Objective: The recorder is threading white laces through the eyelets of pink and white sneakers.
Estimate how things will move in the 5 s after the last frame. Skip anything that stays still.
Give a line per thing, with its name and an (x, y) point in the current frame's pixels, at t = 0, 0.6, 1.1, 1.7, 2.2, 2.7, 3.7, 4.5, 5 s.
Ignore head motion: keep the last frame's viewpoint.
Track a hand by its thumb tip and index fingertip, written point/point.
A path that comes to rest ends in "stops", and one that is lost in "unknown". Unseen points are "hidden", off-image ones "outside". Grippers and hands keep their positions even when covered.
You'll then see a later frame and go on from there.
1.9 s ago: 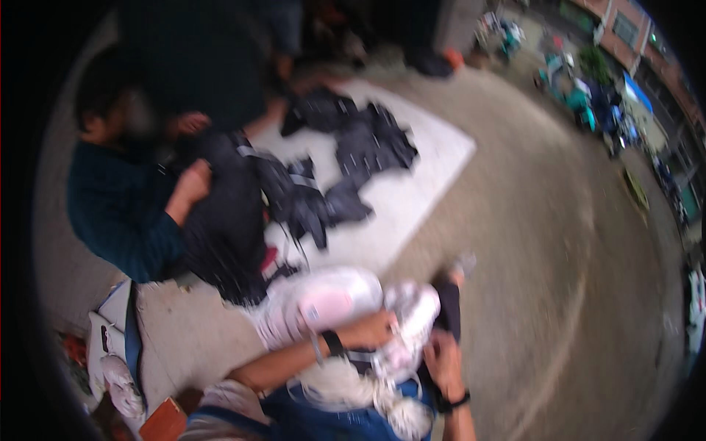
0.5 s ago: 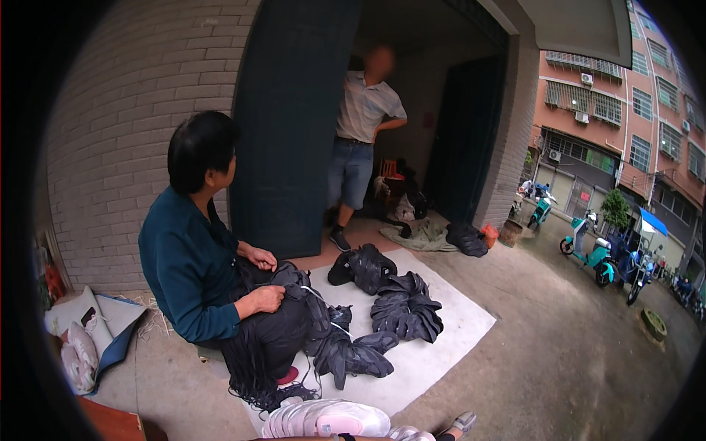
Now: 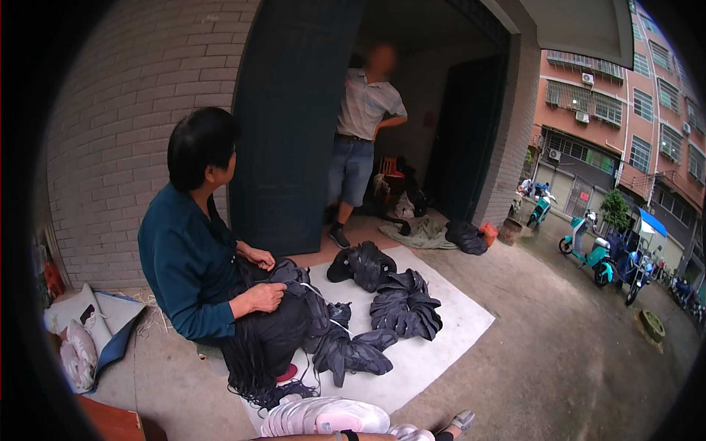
pink and white sneaker upper: (414, 434) (417, 437) outside outside outside outside outside stops

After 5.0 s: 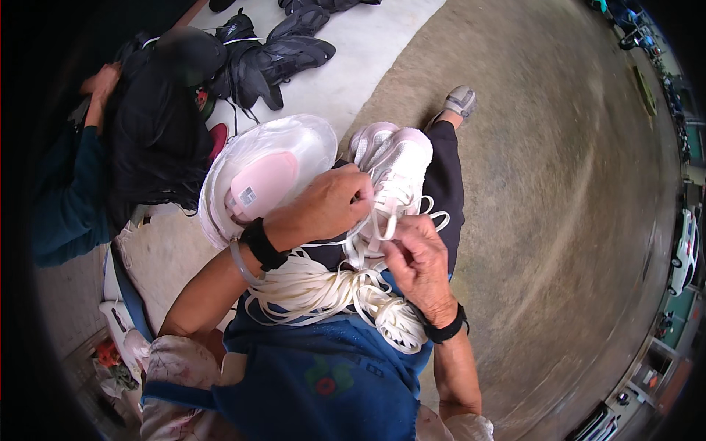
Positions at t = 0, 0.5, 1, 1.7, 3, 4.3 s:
left hand: (366, 203)/(365, 197) (365, 209)/(364, 198) (358, 219)/(361, 210) (356, 218)/(362, 202) (354, 249)/(374, 220) (351, 247)/(365, 204)
right hand: (388, 245)/(386, 235) (364, 259)/(367, 251) (385, 254)/(383, 238) (402, 242)/(407, 237) (418, 238)/(420, 225) (417, 264)/(406, 255)

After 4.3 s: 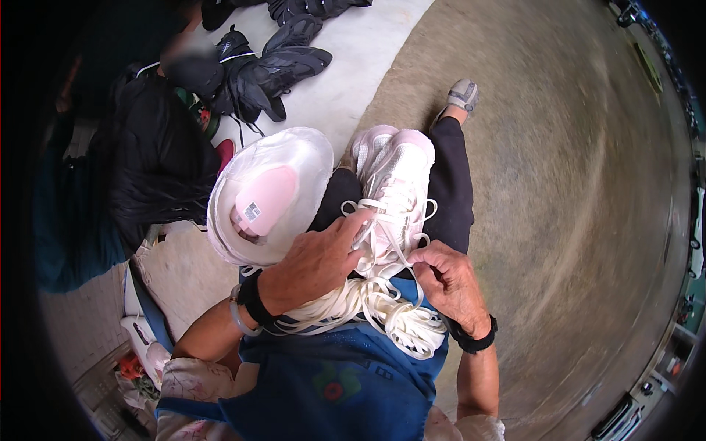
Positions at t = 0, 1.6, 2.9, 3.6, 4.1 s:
left hand: (356, 255)/(367, 211) (363, 229)/(354, 223) (359, 226)/(350, 224) (377, 203)/(371, 198) (367, 207)/(354, 207)
right hand: (425, 268)/(412, 260) (422, 269)/(420, 268) (421, 277)/(417, 272) (428, 219)/(440, 197) (435, 232)/(434, 224)

